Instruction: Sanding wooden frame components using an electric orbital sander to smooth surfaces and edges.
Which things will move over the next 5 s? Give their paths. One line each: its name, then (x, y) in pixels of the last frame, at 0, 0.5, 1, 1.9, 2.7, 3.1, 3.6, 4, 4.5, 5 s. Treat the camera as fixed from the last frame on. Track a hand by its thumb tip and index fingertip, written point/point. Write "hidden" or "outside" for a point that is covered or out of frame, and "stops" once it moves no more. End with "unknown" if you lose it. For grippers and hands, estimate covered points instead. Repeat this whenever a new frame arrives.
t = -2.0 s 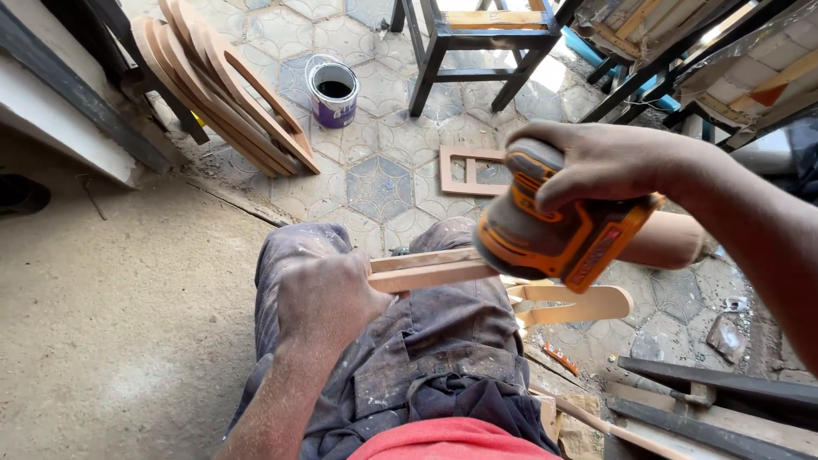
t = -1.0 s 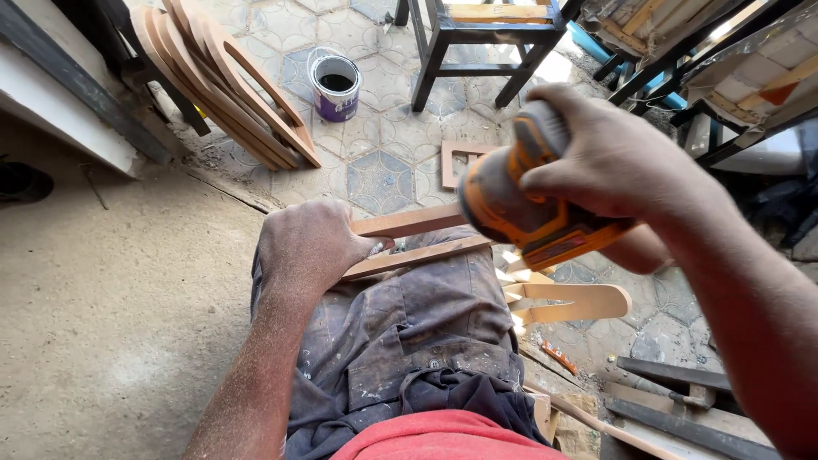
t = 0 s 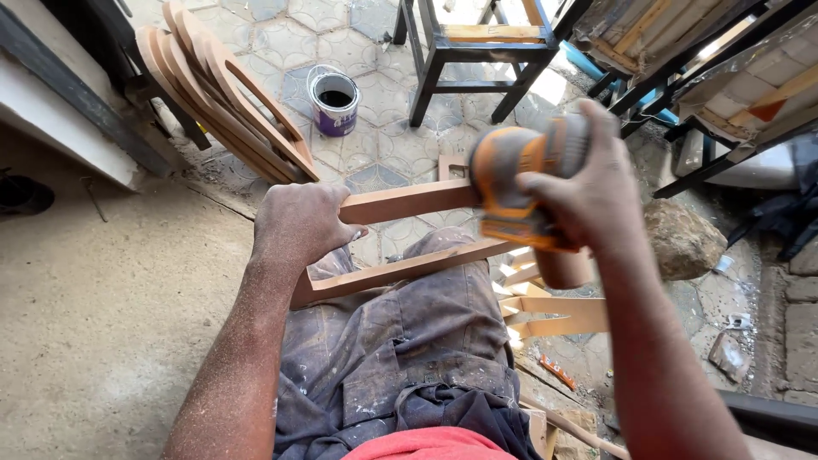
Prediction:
orange cordless orbital sander: (532, 183) (489, 181) (621, 180) (518, 179) (415, 215) (432, 199) (336, 214) (287, 240) (296, 223) (304, 224)
arched wooden frame piece: (447, 224) (420, 228) (484, 219) (437, 239) (382, 251) (400, 243) (406, 267) (443, 264) (437, 262) (432, 264)
left hand: (364, 231)/(327, 213) (368, 232)/(326, 218) (364, 231)/(334, 212) (319, 254)/(312, 242) (337, 253)/(322, 248) (345, 252)/(328, 247) (339, 258)/(326, 254) (350, 256)/(326, 238) (343, 257)/(333, 257) (342, 253)/(330, 255)
right hand: (525, 182)/(583, 100) (484, 185)/(516, 92) (623, 154)/(632, 105) (509, 168)/(502, 84) (414, 222)/(368, 116) (439, 205)/(383, 105) (344, 222)/(266, 116) (292, 257)/(214, 139) (303, 235)/(233, 124) (309, 233)/(230, 122)

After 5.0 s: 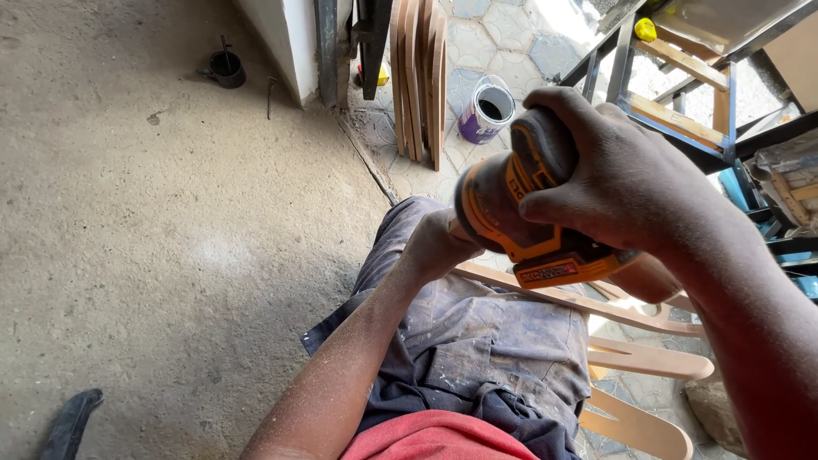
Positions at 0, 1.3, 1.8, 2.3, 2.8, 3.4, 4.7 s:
orange cordless orbital sander: (537, 204) (706, 281) (598, 265) (673, 295) (683, 310) (587, 291) (724, 333)
arched wooden frame piece: (562, 298) (567, 280) (473, 274) (545, 295) (565, 308) (485, 261) (582, 290)
left hand: (483, 246)/(471, 241) (479, 248)/(467, 243) (490, 286)/(475, 273) (477, 276)/(469, 273) (483, 287)/(477, 283) (468, 255)/(460, 252) (467, 260)/(459, 247)
right hand: (540, 214)/(531, 97) (711, 275)/(720, 192) (607, 245)/(568, 170) (683, 276)/(656, 216) (696, 304)/(683, 232) (593, 328)/(599, 198) (720, 351)/(769, 242)

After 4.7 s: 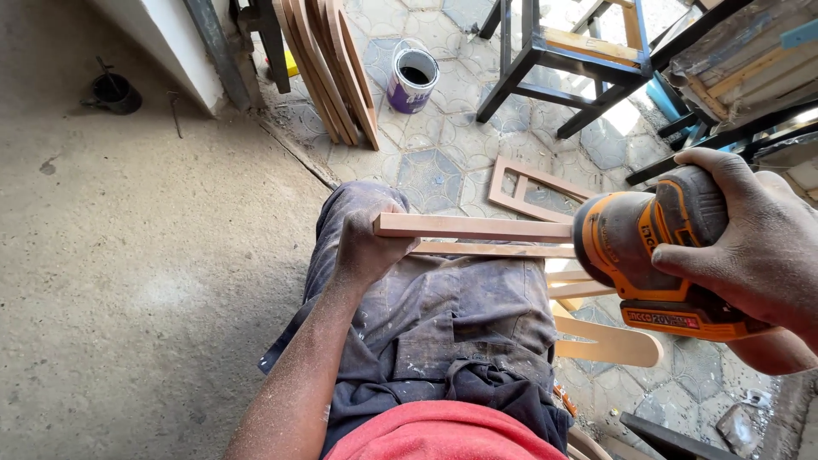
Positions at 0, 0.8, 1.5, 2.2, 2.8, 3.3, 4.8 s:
orange cordless orbital sander: (662, 249) (452, 211) (669, 240) (453, 198) (580, 205) (661, 215) (658, 250)
arched wooden frame piece: (530, 239) (390, 222) (534, 239) (385, 235) (475, 234) (525, 238) (532, 258)
left hand: (415, 236)/(403, 225) (418, 231)/(408, 222) (421, 234)/(407, 227) (412, 242)/(403, 228) (403, 236)/(390, 228) (421, 225)/(401, 226) (420, 263)/(408, 259)
right hand: (662, 268)/(687, 151) (456, 251)/(439, 111) (679, 245)/(715, 148) (431, 225)/(453, 137) (577, 219)/(612, 105) (673, 221)/(703, 137) (667, 241)/(639, 180)

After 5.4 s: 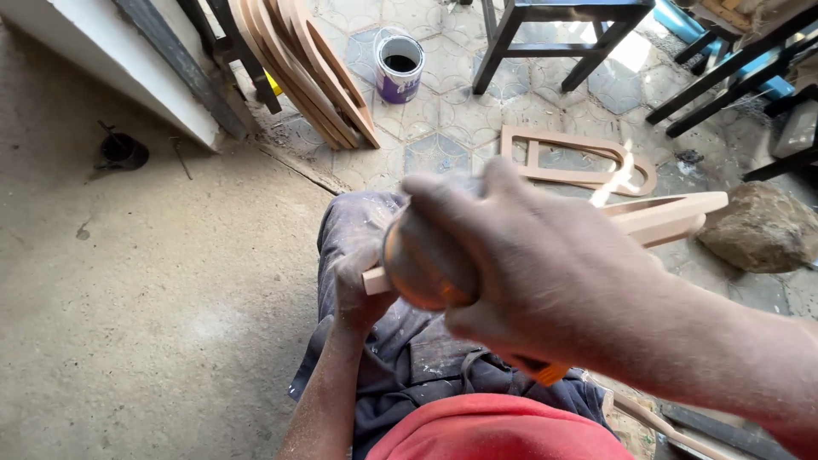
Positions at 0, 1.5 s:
orange cordless orbital sander: (437, 262) (545, 165)
arched wooden frame piece: (633, 224) (455, 213)
left hand: (409, 263)/(391, 266) (394, 215)/(385, 217)
right hand: (457, 316)/(407, 178) (527, 196)/(590, 64)

